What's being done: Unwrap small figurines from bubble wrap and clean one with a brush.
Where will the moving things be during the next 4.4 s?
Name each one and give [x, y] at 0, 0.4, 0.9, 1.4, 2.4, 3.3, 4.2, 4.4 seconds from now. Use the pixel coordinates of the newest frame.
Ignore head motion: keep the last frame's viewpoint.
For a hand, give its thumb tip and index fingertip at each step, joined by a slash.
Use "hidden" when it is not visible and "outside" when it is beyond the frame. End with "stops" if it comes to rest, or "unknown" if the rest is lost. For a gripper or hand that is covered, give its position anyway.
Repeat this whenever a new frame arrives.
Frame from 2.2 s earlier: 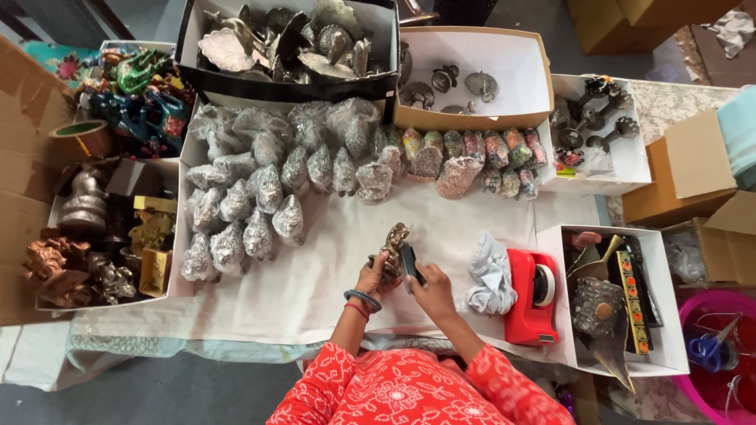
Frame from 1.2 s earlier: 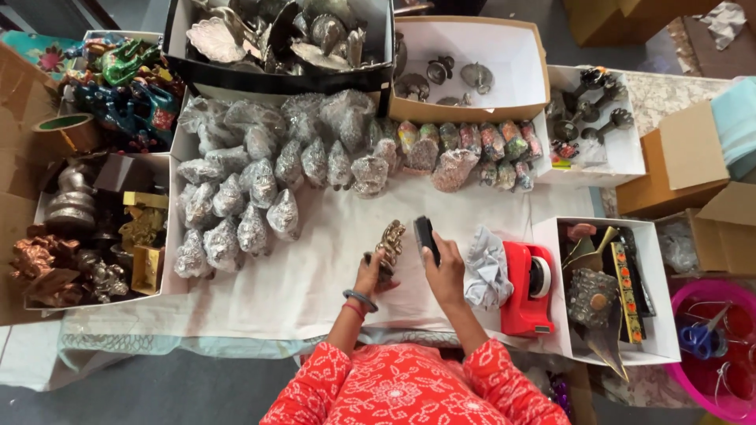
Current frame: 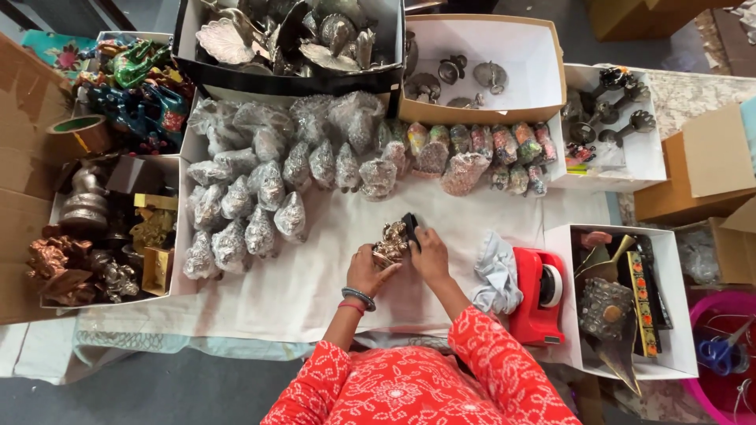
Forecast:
black cleaning brush: [411, 230] [409, 251] [407, 256] [403, 259] [405, 259] [405, 239] [408, 249] [399, 223]
right hand: [411, 242]/[416, 227] [409, 262]/[414, 246] [409, 269]/[410, 250] [410, 274]/[404, 251] [416, 278]/[413, 258] [421, 256]/[404, 237] [408, 263]/[415, 241] [409, 235]/[409, 220]

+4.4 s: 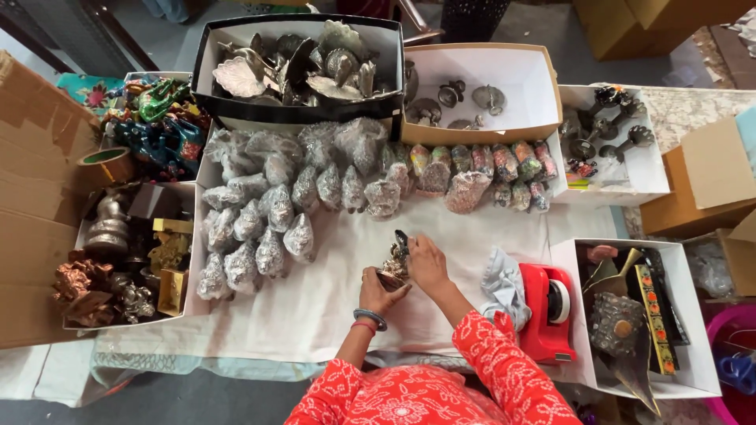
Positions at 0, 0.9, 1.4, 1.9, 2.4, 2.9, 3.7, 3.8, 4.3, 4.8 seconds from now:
bronze metal deity figurine: [395, 264] [403, 262] [401, 265] [403, 262] [402, 259] [383, 266] [365, 261] [361, 254] [379, 251] [385, 258]
black cleaning brush: [403, 243] [424, 262] [399, 240] [419, 256] [418, 250] [453, 278] [404, 247] [405, 253] [418, 266] [403, 250]
left hand: [411, 287]/[380, 273] [416, 282]/[389, 277] [420, 285]/[391, 278] [421, 284]/[391, 277] [420, 283]/[392, 277] [391, 297]/[370, 272] [362, 299]/[357, 253] [357, 292]/[356, 254] [380, 282]/[375, 259] [385, 276]/[378, 274]
right hand: [413, 255]/[413, 240] [429, 279]/[430, 262] [415, 251]/[405, 235] [418, 262]/[424, 255] [415, 260]/[422, 254] [452, 291]/[464, 276] [408, 267]/[416, 243] [410, 273]/[415, 247] [414, 277]/[427, 263] [401, 267]/[410, 251]

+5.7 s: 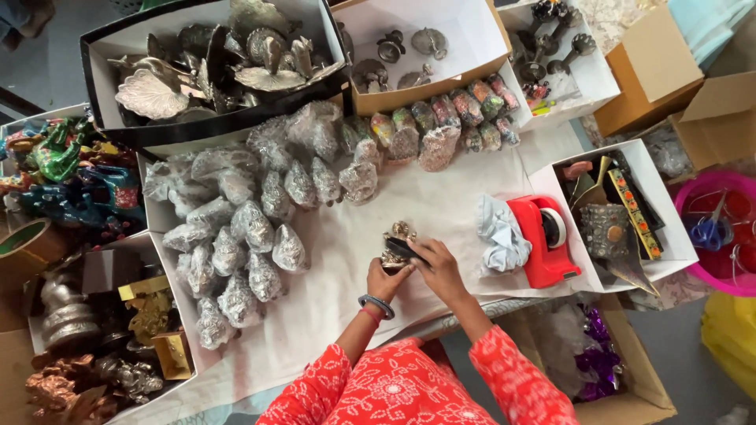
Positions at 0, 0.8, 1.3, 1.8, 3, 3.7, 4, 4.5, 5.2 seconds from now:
bronze metal deity figurine: [397, 244] [381, 245] [380, 248] [390, 248] [411, 246] [430, 240] [424, 239] [399, 259] [393, 263]
black cleaning brush: [403, 249] [394, 258] [393, 256] [411, 263] [439, 247] [467, 225] [459, 238] [431, 254] [408, 255]
left hand: [411, 264]/[388, 264] [365, 259]/[377, 256] [366, 261]/[378, 260] [390, 268]/[386, 258] [423, 266]/[408, 242] [440, 266]/[420, 242] [434, 261]/[414, 242] [399, 271]/[387, 254] [387, 280]/[373, 242]
right hand: [414, 261]/[410, 242] [399, 272]/[400, 243] [401, 268]/[395, 243] [417, 273]/[408, 251] [437, 254]/[439, 245] [470, 231]/[469, 217] [456, 251]/[462, 230] [442, 262]/[435, 244] [425, 261]/[415, 246]

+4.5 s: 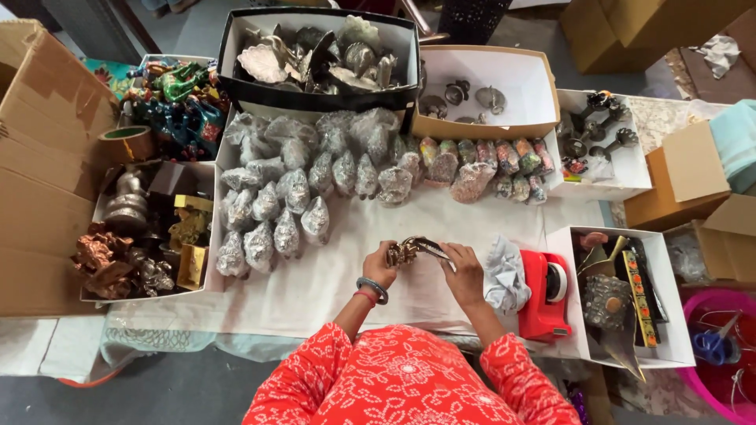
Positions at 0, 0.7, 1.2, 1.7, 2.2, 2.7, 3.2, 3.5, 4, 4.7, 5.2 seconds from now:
black cleaning brush: [432, 250] [412, 248] [434, 260] [418, 262] [431, 264] [389, 244] [389, 241] [393, 247] [412, 263] [449, 266] [431, 233]
left hand: [398, 262]/[394, 243] [384, 269]/[385, 230] [385, 271]/[385, 233] [394, 268]/[376, 237] [397, 271]/[377, 237] [395, 277]/[375, 240] [406, 277]/[381, 244] [405, 276]/[381, 242] [403, 271]/[380, 241] [400, 263]/[388, 240] [403, 256]/[390, 242]
right hand: [440, 261]/[439, 242] [424, 259]/[421, 243] [433, 269]/[440, 257] [415, 275]/[425, 257] [430, 278]/[438, 260] [394, 254]/[398, 243] [391, 252]/[397, 250] [398, 258]/[403, 252] [417, 278]/[420, 259] [446, 278]/[454, 263] [432, 245]/[437, 232]

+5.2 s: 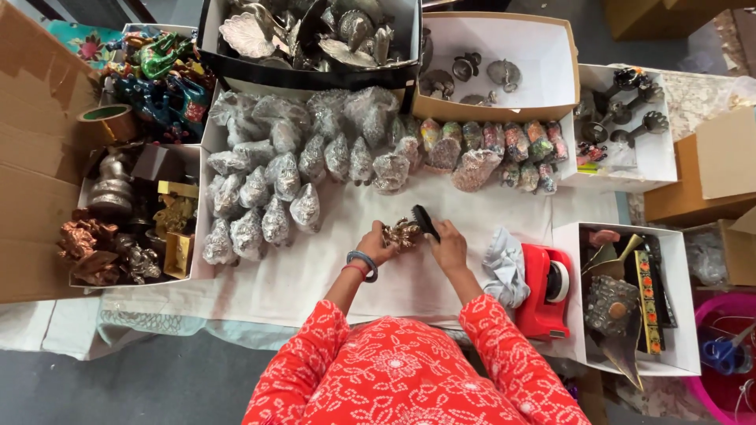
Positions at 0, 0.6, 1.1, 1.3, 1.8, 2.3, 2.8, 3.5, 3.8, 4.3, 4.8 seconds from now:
black cleaning brush: [425, 223] [420, 244] [428, 230] [425, 230] [427, 255] [420, 241] [417, 235] [402, 213] [422, 250] [407, 235] [403, 244]
right hand: [427, 236]/[432, 223] [416, 254]/[426, 246] [437, 242]/[435, 226] [432, 242]/[430, 226] [423, 264]/[433, 255] [422, 254]/[428, 242] [414, 245]/[422, 236] [404, 231]/[409, 226] [421, 261]/[426, 252] [407, 233]/[410, 242] [401, 256]/[409, 243]

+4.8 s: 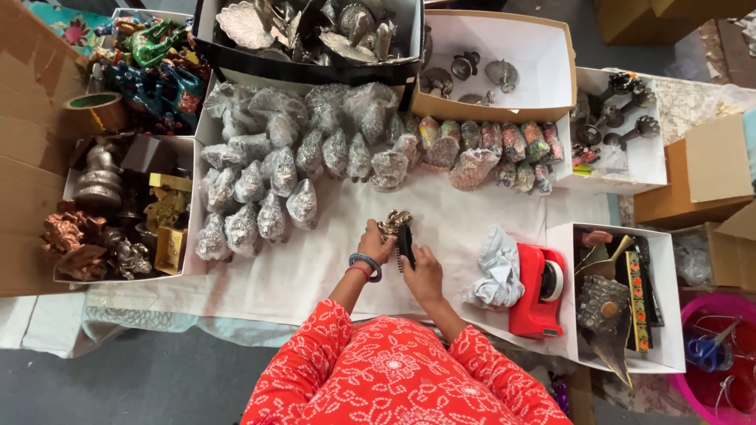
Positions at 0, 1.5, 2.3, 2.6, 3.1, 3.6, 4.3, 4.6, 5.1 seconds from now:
bronze metal deity figurine: [393, 224] [398, 222] [396, 231] [399, 230] [401, 225] [402, 227] [402, 230] [398, 228] [403, 239]
black cleaning brush: [404, 246] [386, 222] [406, 230] [412, 242] [411, 224] [425, 219] [428, 265] [414, 248] [422, 242]
left hand: [394, 235]/[377, 230] [396, 255]/[376, 227] [400, 259]/[380, 233] [403, 258]/[382, 235] [402, 260]/[384, 239] [403, 260]/[383, 237] [407, 259]/[383, 237] [404, 256]/[381, 237] [395, 253]/[399, 253]
right hand: [402, 258]/[410, 245] [389, 233]/[393, 215] [405, 249]/[413, 229] [407, 254]/[416, 248] [406, 232]/[418, 233] [418, 230]/[429, 223] [431, 280]/[433, 260] [417, 262]/[422, 242] [421, 257]/[431, 240]

